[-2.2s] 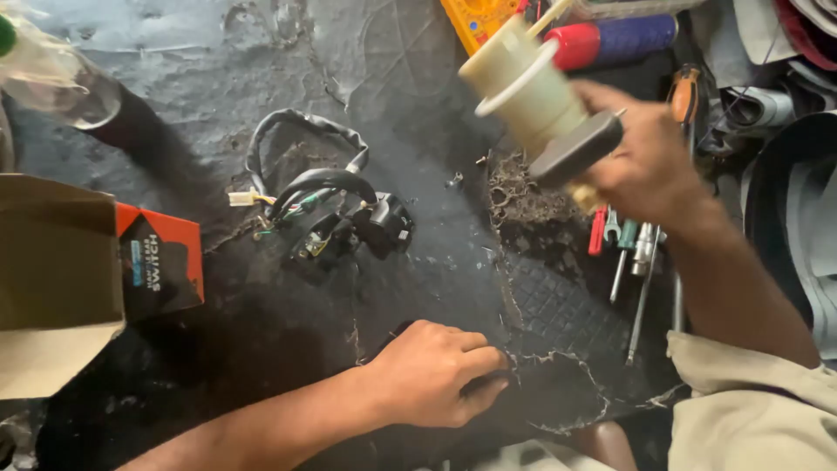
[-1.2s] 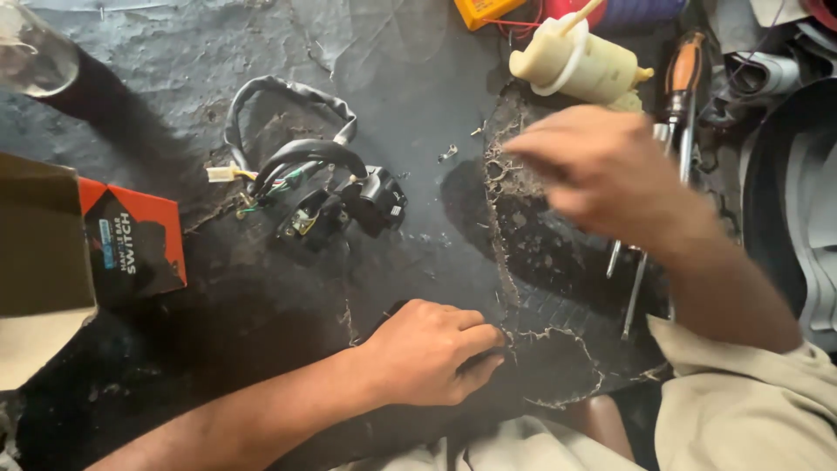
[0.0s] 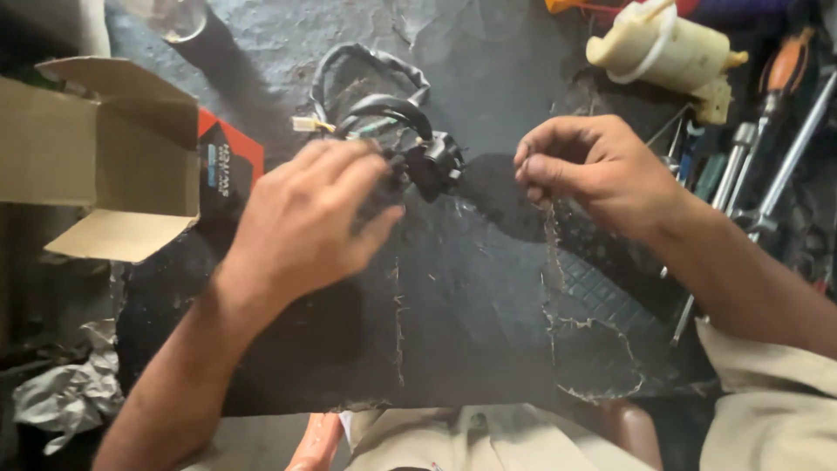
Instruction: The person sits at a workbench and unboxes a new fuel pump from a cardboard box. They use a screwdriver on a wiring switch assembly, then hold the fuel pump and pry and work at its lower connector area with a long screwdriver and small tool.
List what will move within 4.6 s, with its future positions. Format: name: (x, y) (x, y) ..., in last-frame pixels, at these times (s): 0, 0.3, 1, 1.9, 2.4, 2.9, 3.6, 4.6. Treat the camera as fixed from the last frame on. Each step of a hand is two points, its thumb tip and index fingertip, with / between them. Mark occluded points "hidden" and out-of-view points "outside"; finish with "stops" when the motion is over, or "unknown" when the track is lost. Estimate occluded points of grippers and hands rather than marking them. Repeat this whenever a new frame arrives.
black handlebar switch with wiring: (408, 160) (401, 159) (467, 215) (476, 220) (483, 224) (472, 226) (476, 225) (481, 235)
small metal clip: (522, 165) (489, 245) (477, 224) (473, 235) (470, 237) hidden hidden hidden
left hand: (401, 211)/(380, 173) (404, 207)/(378, 143) (489, 256)/(457, 199) (481, 263)/(469, 219) (472, 251)/(467, 218) (461, 236)/(465, 223) (457, 235)/(460, 224) (459, 247)/(466, 243)
right hand: (531, 161)/(523, 159) (497, 260)/(493, 258) (496, 230)/(485, 222) (493, 243)/(489, 231) (489, 237)/(525, 239) (480, 239)/(495, 232) (486, 252)/(472, 228) (516, 286)/(469, 242)

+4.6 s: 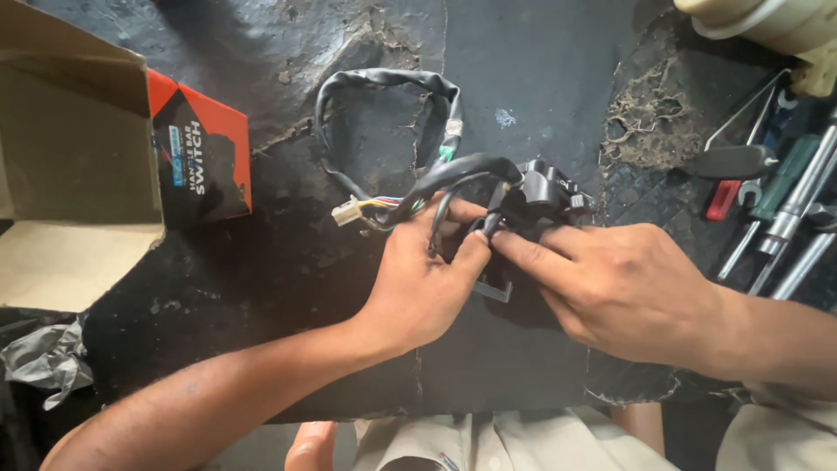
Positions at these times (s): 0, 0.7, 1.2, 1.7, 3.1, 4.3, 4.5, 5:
left hand: (481, 237)/(490, 230) (479, 236)/(486, 229) (482, 240)/(486, 228) (482, 241)/(486, 231) (502, 291)/(508, 228) (485, 240)/(499, 219) (480, 242)/(493, 227) (482, 248)/(492, 233)
right hand: (548, 288)/(496, 234) (533, 282)/(534, 255) (546, 277)/(504, 242) (521, 255)/(513, 253) (525, 245)/(573, 277) (670, 208)/(667, 196) (634, 262)/(608, 266) (554, 273)/(508, 243)

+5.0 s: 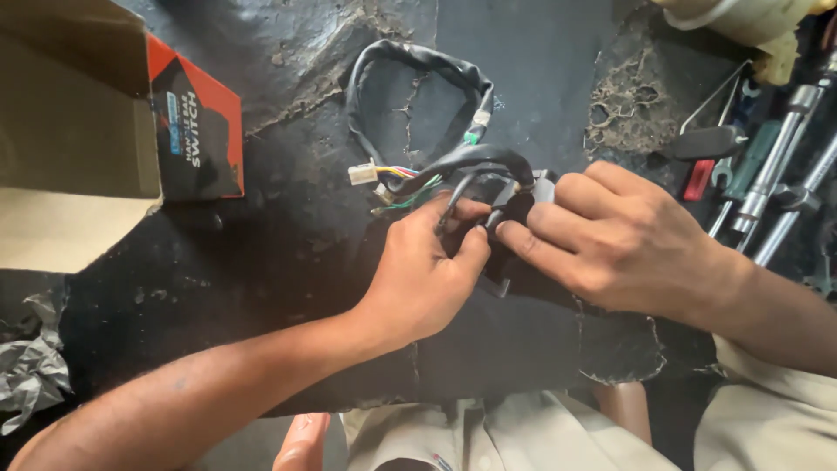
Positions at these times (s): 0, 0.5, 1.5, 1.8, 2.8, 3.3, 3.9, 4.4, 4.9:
black handlebar switch with wiring: (504, 207) (505, 206) (500, 225) (501, 226) (496, 224) (495, 219) (490, 226) (483, 219) (490, 203)
left hand: (481, 233)/(489, 220) (486, 234)/(479, 211) (484, 248)/(480, 215) (487, 245)/(488, 220) (483, 254)/(470, 229) (483, 247)/(469, 220) (469, 237)/(459, 236) (469, 250)/(461, 223) (492, 252)/(482, 228)
right hand: (551, 253)/(506, 225) (533, 254)/(506, 231) (570, 245)/(569, 231) (543, 249)/(526, 243) (513, 263)/(524, 258) (529, 262)/(525, 245) (526, 265)/(526, 266) (527, 259)/(523, 255) (546, 256)/(541, 241)

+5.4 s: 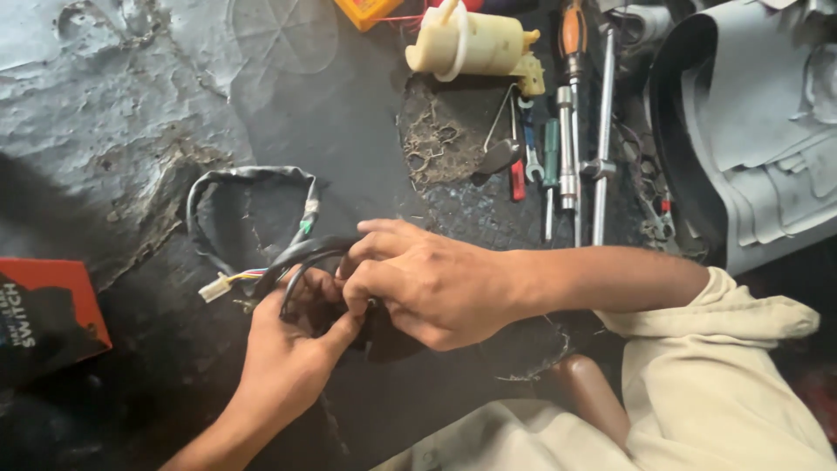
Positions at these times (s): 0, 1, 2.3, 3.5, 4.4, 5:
black handlebar switch with wiring: (333, 281) (357, 288) (351, 279) (340, 288) (342, 302) (346, 301)
green-handled screwdriver: (551, 181) (551, 181) (407, 248) (397, 271) (401, 285) (401, 270)
left hand: (362, 313)/(346, 304) (350, 324)/(328, 309) (349, 315)/(321, 287) (342, 312)/(320, 296) (323, 289)/(321, 288) (327, 289)/(324, 289)
right hand: (398, 316)/(354, 306) (551, 192)/(537, 151) (441, 240)/(402, 245) (446, 264)/(393, 252) (431, 271)/(387, 270) (415, 282)/(397, 250)

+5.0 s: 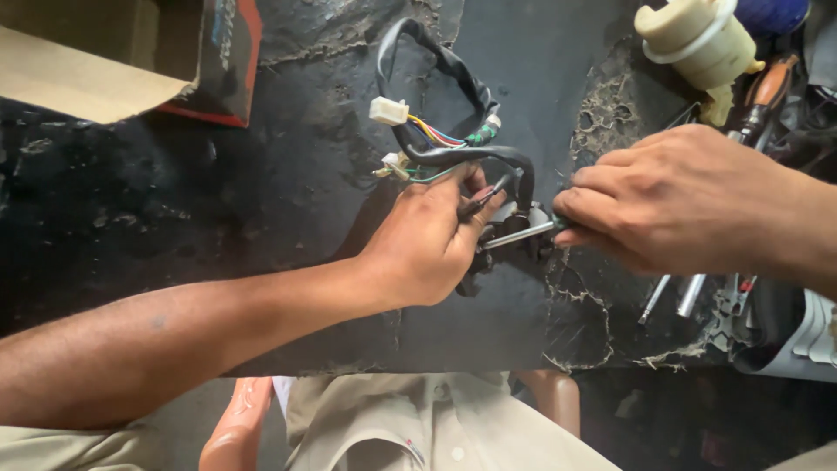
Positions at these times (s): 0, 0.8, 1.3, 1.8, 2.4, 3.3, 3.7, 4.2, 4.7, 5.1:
black handlebar switch with wiring: (501, 222) (502, 221) (501, 218) (495, 214) (523, 173) (488, 156) (453, 159) (462, 155) (462, 155) (454, 159)
green-handled screwdriver: (560, 224) (560, 223) (554, 225) (546, 230) (602, 191) (656, 216) (566, 253) (543, 225) (543, 203) (542, 200)
left hand: (493, 201)/(480, 199) (499, 191)/(483, 197) (507, 190)/(481, 191) (500, 187)/(478, 190) (522, 244)/(514, 152) (430, 148)/(467, 123) (371, 21)/(439, 75) (394, 21)/(452, 75) (396, 28)/(447, 80) (392, 36)/(453, 89)
right hand: (575, 243)/(576, 203) (585, 257)/(579, 214) (567, 253)/(561, 204) (585, 226)/(556, 198) (640, 211)/(637, 181) (702, 239)/(712, 199) (596, 290)/(601, 251) (575, 269)/(578, 225) (586, 248)/(581, 203) (589, 245)/(571, 197)

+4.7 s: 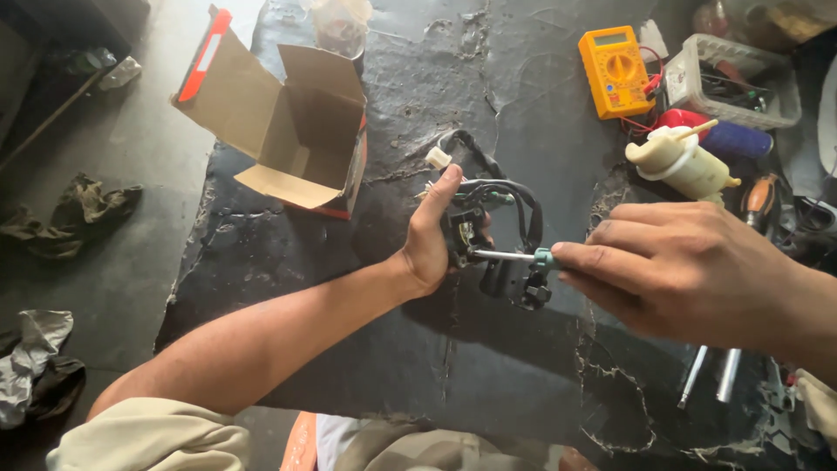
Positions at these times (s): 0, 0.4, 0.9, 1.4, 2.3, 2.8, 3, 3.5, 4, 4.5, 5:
black handlebar switch with wiring: (490, 242) (485, 244) (483, 243) (480, 247) (491, 258) (492, 261) (491, 261) (493, 260) (497, 270) (508, 265) (508, 261)
green-handled screwdriver: (545, 259) (545, 259) (542, 261) (534, 268) (545, 292) (539, 292) (542, 297) (539, 296) (548, 299) (555, 307) (555, 311)
left hand: (449, 168)/(478, 196) (447, 172)/(482, 201) (443, 171)/(479, 204) (449, 179)/(478, 217) (467, 205)/(486, 237) (468, 222)/(483, 250) (465, 221)/(483, 244) (470, 215)/(467, 261) (470, 224)/(488, 258) (476, 229)/(488, 243) (479, 232)/(491, 245)
right hand: (577, 288)/(568, 257) (580, 288)/(562, 254) (582, 290)/(557, 257) (588, 287)/(545, 272) (546, 305)/(547, 286) (545, 300)/(540, 282) (540, 311)/(544, 294) (540, 311)/(545, 296) (540, 310)/(543, 278) (560, 326)/(554, 305) (571, 319)/(549, 301)

